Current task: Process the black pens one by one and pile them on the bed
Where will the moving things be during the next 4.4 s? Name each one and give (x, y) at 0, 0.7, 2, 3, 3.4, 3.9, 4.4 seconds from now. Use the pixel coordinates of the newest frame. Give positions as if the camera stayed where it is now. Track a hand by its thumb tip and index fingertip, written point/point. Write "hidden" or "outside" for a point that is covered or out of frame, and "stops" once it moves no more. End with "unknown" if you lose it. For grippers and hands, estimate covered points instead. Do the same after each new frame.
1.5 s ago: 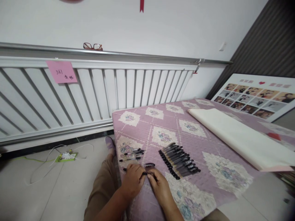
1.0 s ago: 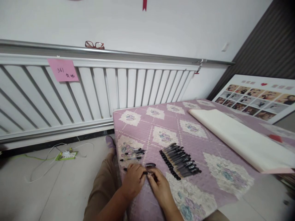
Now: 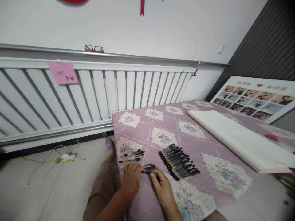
black gel pen: (142, 172) (142, 171) (142, 171) (139, 167) (139, 167) (141, 170) (141, 171)
black pen cap: (149, 166) (149, 166) (149, 166) (152, 168) (153, 169) (161, 175) (163, 175)
right hand: (151, 173)/(150, 175) (152, 172)/(150, 170) (151, 173)/(149, 172) (150, 173)/(147, 165) (152, 171)/(151, 168) (157, 173)/(156, 171) (158, 172)/(156, 171)

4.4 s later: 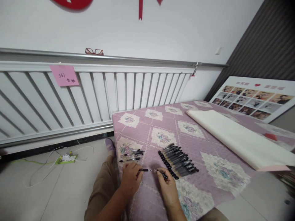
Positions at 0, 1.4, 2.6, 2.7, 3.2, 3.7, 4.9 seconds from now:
black gel pen: (141, 170) (144, 174) (151, 174) (152, 175) (165, 177) (191, 170) (185, 171)
black pen cap: (162, 174) (154, 174) (158, 171) (158, 171) (174, 173) (198, 167) hidden
left hand: (141, 171)/(143, 171) (142, 173)/(145, 175) (144, 178)/(146, 178) (144, 177)/(146, 178) (145, 176)/(146, 175) stops
right hand: (157, 171)/(156, 170) (151, 174)/(151, 170) (157, 172)/(157, 166) (157, 173)/(157, 167) (174, 172)/(175, 166) (195, 165)/(196, 162) (187, 161)/(191, 158)

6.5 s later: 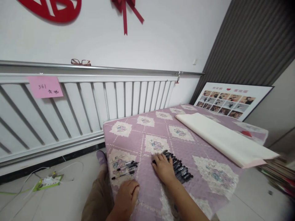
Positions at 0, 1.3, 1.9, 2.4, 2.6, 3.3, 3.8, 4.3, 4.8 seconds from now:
black gel pen: (123, 175) (123, 175) (125, 173) (125, 173) (125, 174) (126, 176) (128, 177) stops
left hand: (137, 186)/(140, 188) (136, 187)/(140, 188) (124, 175)/(127, 173) (123, 174)/(125, 174) (122, 174)/(124, 174) (123, 177)/(126, 176) (126, 178)/(128, 177) (128, 179)/(128, 179) (128, 180)/(128, 179)
right hand: (154, 163)/(153, 156) (144, 177)/(140, 175) (142, 178)/(139, 178) (134, 174)/(131, 175) (133, 175)/(131, 174) (139, 174)/(138, 175) (139, 176)/(138, 175) (138, 178)/(137, 177) (136, 179)/(135, 179)

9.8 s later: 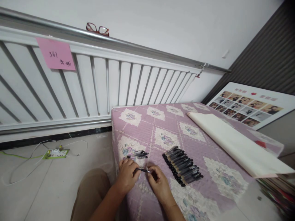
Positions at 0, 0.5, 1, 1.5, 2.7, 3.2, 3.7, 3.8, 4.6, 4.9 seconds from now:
black pen cap: (142, 157) (142, 157) (142, 157) (142, 157) (151, 160) (158, 171) (153, 172) (152, 172) (150, 174) (148, 175)
right hand: (148, 172)/(148, 171) (149, 171)/(147, 173) (149, 171)/(148, 174) (152, 168)/(150, 168) (151, 162)/(151, 160) (156, 169)/(155, 169) (150, 172)/(149, 169) (149, 173)/(149, 170) (148, 174)/(146, 172) (148, 176)/(144, 172)

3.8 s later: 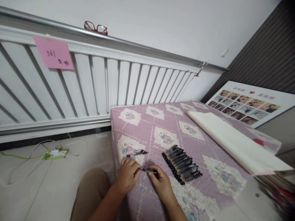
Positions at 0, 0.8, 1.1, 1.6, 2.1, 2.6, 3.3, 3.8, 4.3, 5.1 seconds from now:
black gel pen: (141, 169) (142, 171) (142, 172) (141, 172) (175, 160) (171, 153) hidden hidden hidden hidden
left hand: (139, 170)/(141, 169) (139, 171)/(143, 170) (138, 171)/(144, 170) (135, 167)/(139, 164) (133, 164)/(138, 162) (131, 159)/(135, 155) (132, 157)/(135, 155) (129, 159)/(134, 158) (137, 161)/(140, 158) (136, 161)/(140, 159)
right hand: (149, 171)/(148, 168) (148, 173)/(145, 171) (148, 174)/(144, 171) (150, 176)/(144, 172) (186, 164)/(178, 161) (172, 159)/(168, 156) (146, 153)/(143, 151) (153, 157)/(151, 155) (152, 160)/(151, 157) (153, 160)/(151, 158)

